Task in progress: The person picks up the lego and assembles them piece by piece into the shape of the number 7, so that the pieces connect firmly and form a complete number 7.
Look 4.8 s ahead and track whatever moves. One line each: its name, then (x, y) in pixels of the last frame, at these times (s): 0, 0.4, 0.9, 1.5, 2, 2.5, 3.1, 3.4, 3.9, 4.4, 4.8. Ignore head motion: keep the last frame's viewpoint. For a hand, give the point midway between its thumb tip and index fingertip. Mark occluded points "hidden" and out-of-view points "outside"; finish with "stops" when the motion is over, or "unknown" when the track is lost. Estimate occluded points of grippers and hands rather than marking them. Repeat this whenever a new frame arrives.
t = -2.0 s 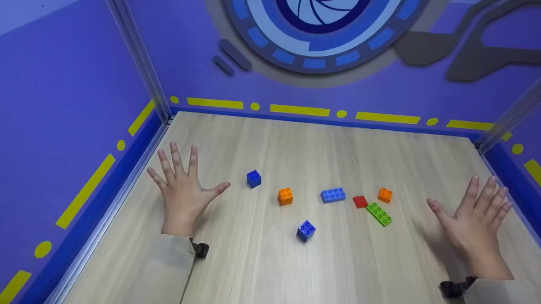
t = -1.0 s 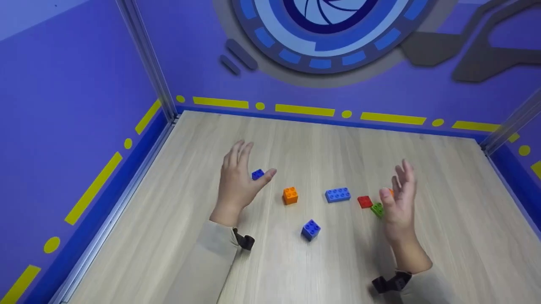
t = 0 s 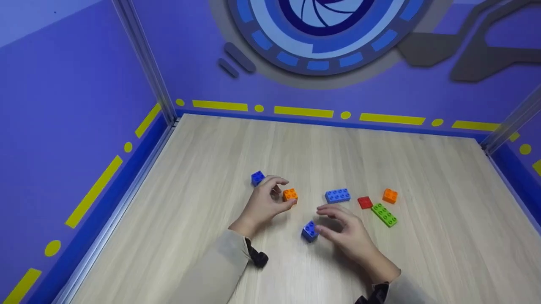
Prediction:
orange square brick: (290, 196) (290, 196) (290, 197) (293, 200) (295, 201) (299, 205) (305, 216) (307, 221) (309, 224) stops
left hand: (295, 195) (294, 200) (293, 200) (297, 204) (296, 205) (299, 207) (305, 216) (307, 220) (309, 225) stops
right hand: (319, 222) (311, 232) stops

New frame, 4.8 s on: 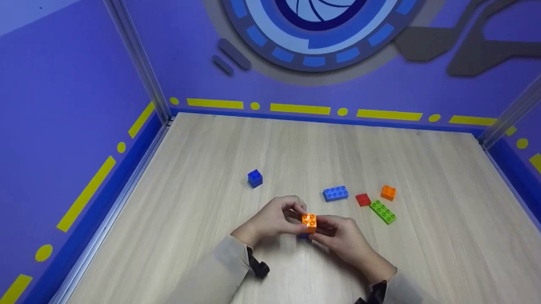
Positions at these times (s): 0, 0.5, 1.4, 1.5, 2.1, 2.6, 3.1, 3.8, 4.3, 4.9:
left hand: (308, 226) (309, 226) (309, 227) (309, 227) (307, 209) (274, 178) (258, 172) (258, 180) stops

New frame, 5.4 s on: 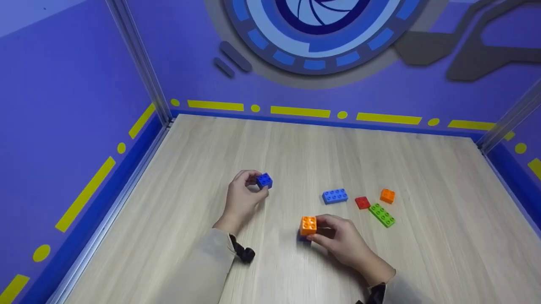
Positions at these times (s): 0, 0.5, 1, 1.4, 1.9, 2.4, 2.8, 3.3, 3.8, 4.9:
dark blue square brick: (265, 182) (273, 186) (285, 189) (291, 192) (304, 204) (310, 216) stops
left hand: (269, 185) (278, 190) (287, 191) (294, 193) (307, 206) (312, 219) stops

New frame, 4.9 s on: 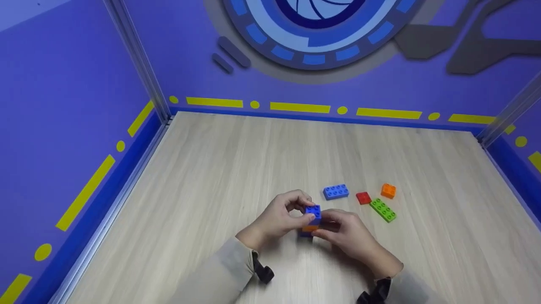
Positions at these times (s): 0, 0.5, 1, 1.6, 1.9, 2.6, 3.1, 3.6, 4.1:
lime green rectangular plate: (383, 209) (383, 209) (383, 209) (383, 210) (386, 206) (362, 196) (335, 195) (314, 201) (306, 205)
right hand: (315, 226) (369, 198) (389, 202) (388, 216) (391, 213) (366, 203) (340, 204) (319, 209) (314, 209)

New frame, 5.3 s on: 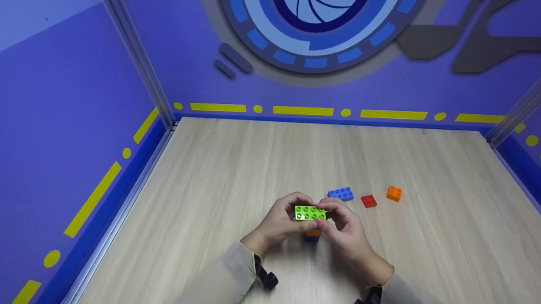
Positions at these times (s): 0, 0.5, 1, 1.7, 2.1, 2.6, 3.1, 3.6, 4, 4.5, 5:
lime green rectangular plate: (310, 213) (310, 213) (311, 212) (310, 213) (310, 213) (309, 212) (310, 214) (317, 224) stops
left hand: (320, 217) (318, 217) (321, 216) (318, 217) (318, 218) (317, 218) (320, 218) (322, 207) (340, 197) (355, 195) (367, 201)
right hand: (320, 217) (321, 217) (323, 216) (321, 218) (321, 219) (320, 219) (320, 223) (325, 232) stops

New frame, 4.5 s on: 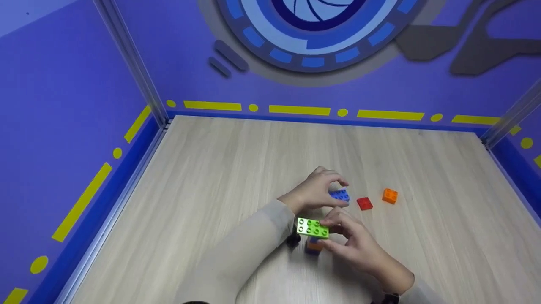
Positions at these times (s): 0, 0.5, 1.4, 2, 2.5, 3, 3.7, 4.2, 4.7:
red square plate: (364, 203) (364, 203) (363, 198) (340, 178) (309, 187) (292, 195) (290, 215) (291, 222) (291, 223)
left hand: (351, 198) (363, 203) (364, 203) (342, 183) (311, 192) (293, 201) (290, 220) (290, 227) (297, 230)

